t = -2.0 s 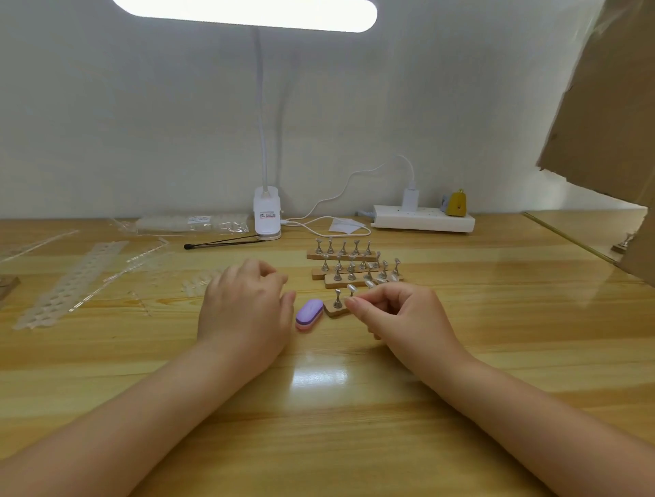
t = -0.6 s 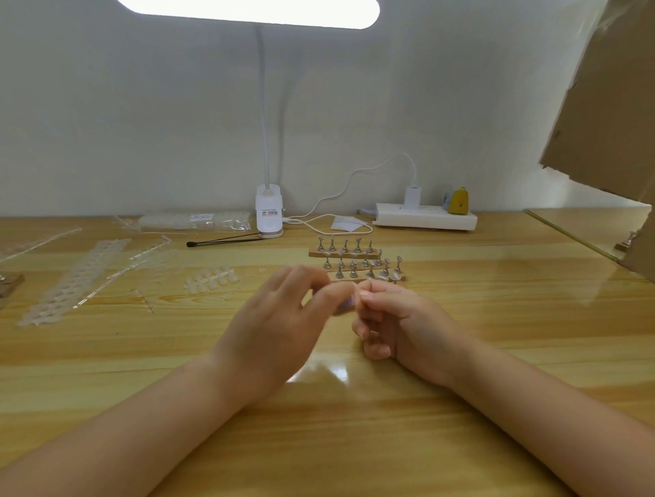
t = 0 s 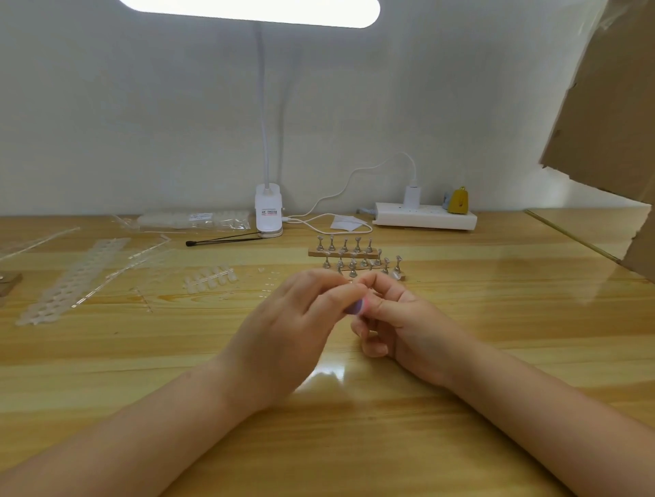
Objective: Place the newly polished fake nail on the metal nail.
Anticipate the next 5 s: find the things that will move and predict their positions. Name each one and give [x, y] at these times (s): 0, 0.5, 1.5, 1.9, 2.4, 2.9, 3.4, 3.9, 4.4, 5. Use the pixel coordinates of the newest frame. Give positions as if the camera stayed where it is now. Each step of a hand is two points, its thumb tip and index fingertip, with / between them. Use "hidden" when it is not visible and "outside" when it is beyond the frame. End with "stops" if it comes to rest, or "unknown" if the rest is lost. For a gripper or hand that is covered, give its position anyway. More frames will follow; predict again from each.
purple and pink nail buffer: [355, 306] [340, 291] [352, 293] [357, 306] [336, 298] [368, 322] [336, 295] [339, 298] [342, 294] [334, 300]
left hand: [340, 303]/[356, 283] [333, 292]/[346, 266] [344, 293]/[355, 266] [354, 303]/[361, 284] [324, 296]/[337, 278] [346, 309]/[365, 299] [336, 297]/[345, 275] [342, 301]/[346, 281] [337, 292]/[348, 270] [319, 294]/[340, 284]
right hand: [353, 296]/[350, 296] [351, 295]/[346, 295] [351, 296]/[345, 297] [351, 297]/[347, 297] [355, 303]/[351, 306] [350, 306]/[348, 312] [352, 298]/[350, 301] [356, 293]/[354, 294] [351, 295]/[349, 295] [355, 304]/[351, 312]

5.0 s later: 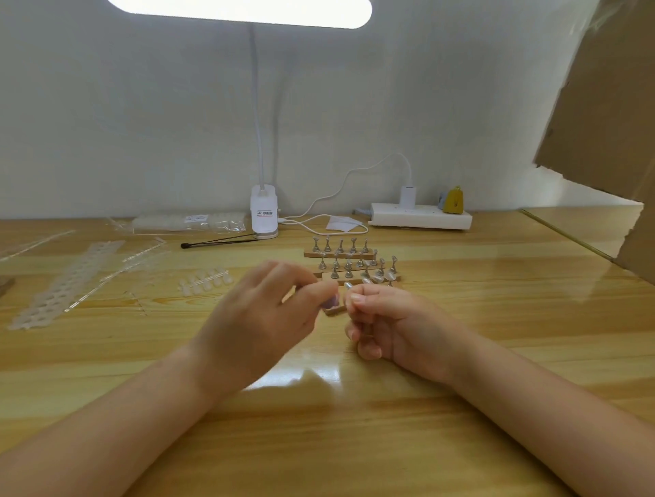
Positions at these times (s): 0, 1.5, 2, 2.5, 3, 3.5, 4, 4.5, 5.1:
purple and pink nail buffer: [330, 301] [338, 308] [332, 306] [341, 309] [326, 301] [317, 298] [318, 297] [323, 295] [326, 298]
left hand: [314, 296]/[335, 285] [338, 309]/[362, 298] [335, 303]/[357, 300] [322, 301]/[347, 289] [315, 303]/[325, 289] [311, 309]/[326, 281] [317, 308]/[328, 280] [315, 296]/[325, 277] [319, 302]/[332, 270]
right hand: [350, 305]/[346, 313] [346, 308]/[342, 318] [342, 306]/[337, 313] [346, 298]/[345, 307] [364, 286]/[362, 299] [345, 301]/[345, 294] [341, 305]/[339, 307] [344, 301]/[334, 308] [347, 298]/[337, 306]

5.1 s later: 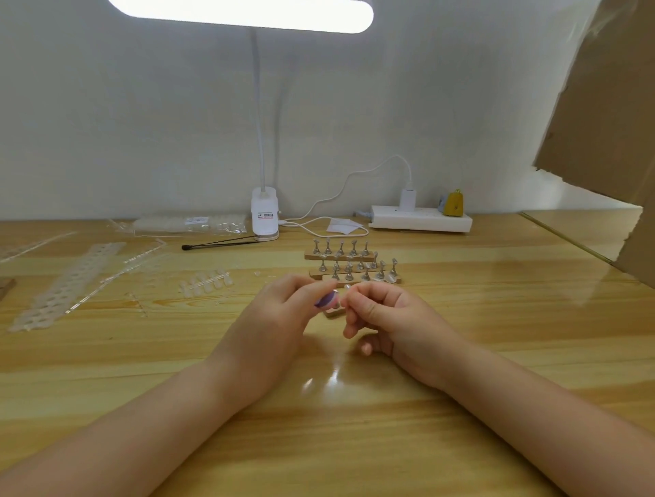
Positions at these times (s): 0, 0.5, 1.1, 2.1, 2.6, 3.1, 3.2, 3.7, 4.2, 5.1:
purple and pink nail buffer: [326, 300] [358, 321] [356, 323] [330, 293] [346, 309] [326, 291] [349, 316] [327, 302] [351, 321] [332, 290]
left hand: [320, 304]/[332, 272] [339, 308]/[361, 291] [329, 301]/[356, 290] [324, 293]/[335, 272] [331, 309]/[350, 287] [321, 292]/[334, 271] [337, 308]/[353, 290] [305, 301]/[326, 289] [348, 314]/[369, 312] [328, 294]/[338, 268]
right hand: [347, 301]/[337, 308] [344, 318]/[337, 319] [349, 319]/[347, 323] [349, 306]/[346, 313] [350, 306]/[344, 310] [346, 303]/[343, 310] [346, 307]/[342, 312] [347, 308]/[347, 321] [346, 321]/[340, 326] [348, 304]/[348, 307]

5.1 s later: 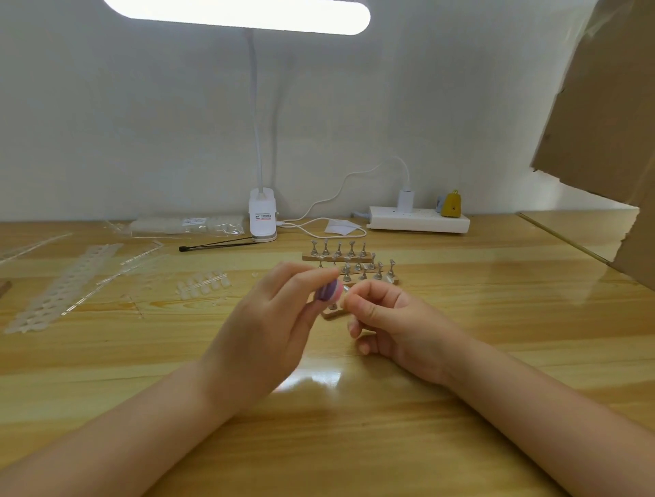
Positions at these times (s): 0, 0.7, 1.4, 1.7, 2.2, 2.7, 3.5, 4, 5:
purple and pink nail buffer: [329, 291] [351, 315] [343, 318] [314, 305] hidden hidden [297, 328] [304, 296] [300, 294]
clear fake nail: [342, 299] hidden hidden [353, 293] [340, 316] [339, 308] [335, 311] [349, 294] [346, 293]
left hand: [325, 296]/[335, 269] [342, 309]/[352, 289] [335, 314]/[345, 299] [312, 312]/[319, 297] [344, 318]/[354, 296] [331, 308]/[348, 288] [342, 316]/[333, 314] [314, 295]/[317, 277] [297, 305]/[299, 293]
right hand: [345, 305]/[345, 308] [345, 305]/[343, 311] [345, 306]/[341, 310] [353, 296]/[349, 307] [338, 323]/[332, 324] [341, 316]/[332, 317] [332, 316]/[329, 325] [347, 298]/[340, 307] [343, 300]/[341, 313]

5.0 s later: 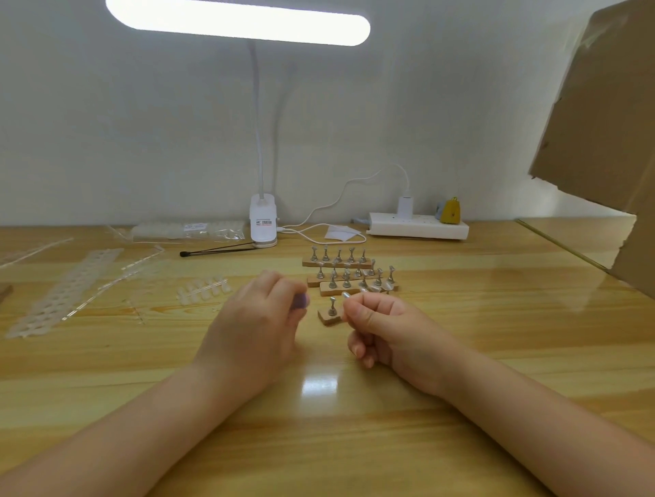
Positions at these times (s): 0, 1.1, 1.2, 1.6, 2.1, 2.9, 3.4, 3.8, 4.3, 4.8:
purple and pink nail buffer: [300, 300] hidden hidden hidden [285, 325] stops
clear fake nail: [346, 299] [343, 300] [340, 308] [340, 312] [336, 307] [329, 307] [329, 310] [331, 306] [329, 306] [334, 309]
wooden board with five metal nail stands: [334, 317] [334, 317] [334, 317] [346, 324] [337, 330] stops
left hand: [297, 311]/[300, 299] [327, 316]/[324, 307] [331, 317]/[326, 310] [335, 321]/[331, 312] [333, 309]/[332, 293] [334, 311]/[333, 298] [335, 321]/[335, 302] [333, 316]/[332, 286] [334, 311]/[330, 293] [340, 323]/[339, 304]
right hand: [343, 307]/[341, 319] [339, 302]/[338, 320] [340, 310]/[338, 323] [339, 310]/[335, 309] [335, 313]/[337, 314] [330, 319]/[328, 316] [333, 321]/[331, 316] [335, 314]/[335, 313] [331, 318]/[330, 314] [342, 317]/[336, 315]

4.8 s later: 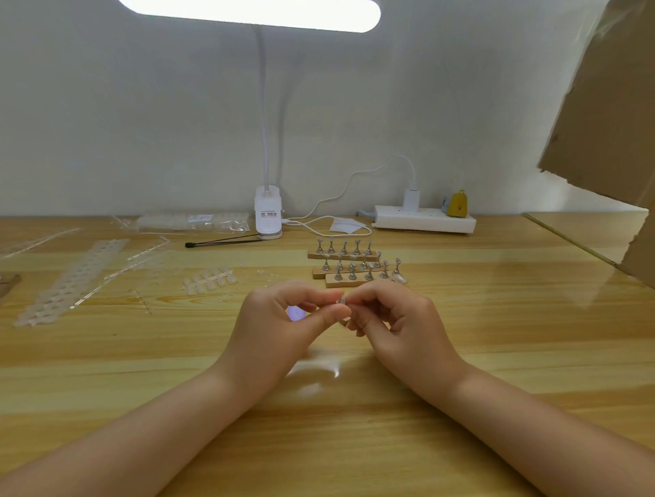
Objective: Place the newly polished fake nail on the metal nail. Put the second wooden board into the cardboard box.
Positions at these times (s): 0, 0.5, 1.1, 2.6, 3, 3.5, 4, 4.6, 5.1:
clear fake nail: [342, 299] [344, 292] [343, 306] [349, 300] [349, 299] [341, 301] [370, 260] hidden hidden
wooden board with five metal nail stands: [347, 323] [347, 323] [347, 323] [347, 323] [347, 323] [374, 312] [420, 266] [619, 252] [607, 243]
left hand: [347, 313]/[346, 295] [347, 303]/[346, 292] [341, 311]/[351, 314] [321, 282]/[327, 286] [314, 280]/[324, 286] [315, 283]/[321, 286] [323, 279]/[330, 275] [422, 283]/[428, 278] [431, 290]/[436, 285]
right hand: [348, 309]/[342, 306] [348, 301]/[347, 296] [355, 307]/[351, 306] [345, 305]/[344, 305] [411, 275]/[420, 287] [408, 308]/[408, 297] [439, 288]/[443, 276] [607, 272]/[631, 280] [597, 263]/[624, 282]

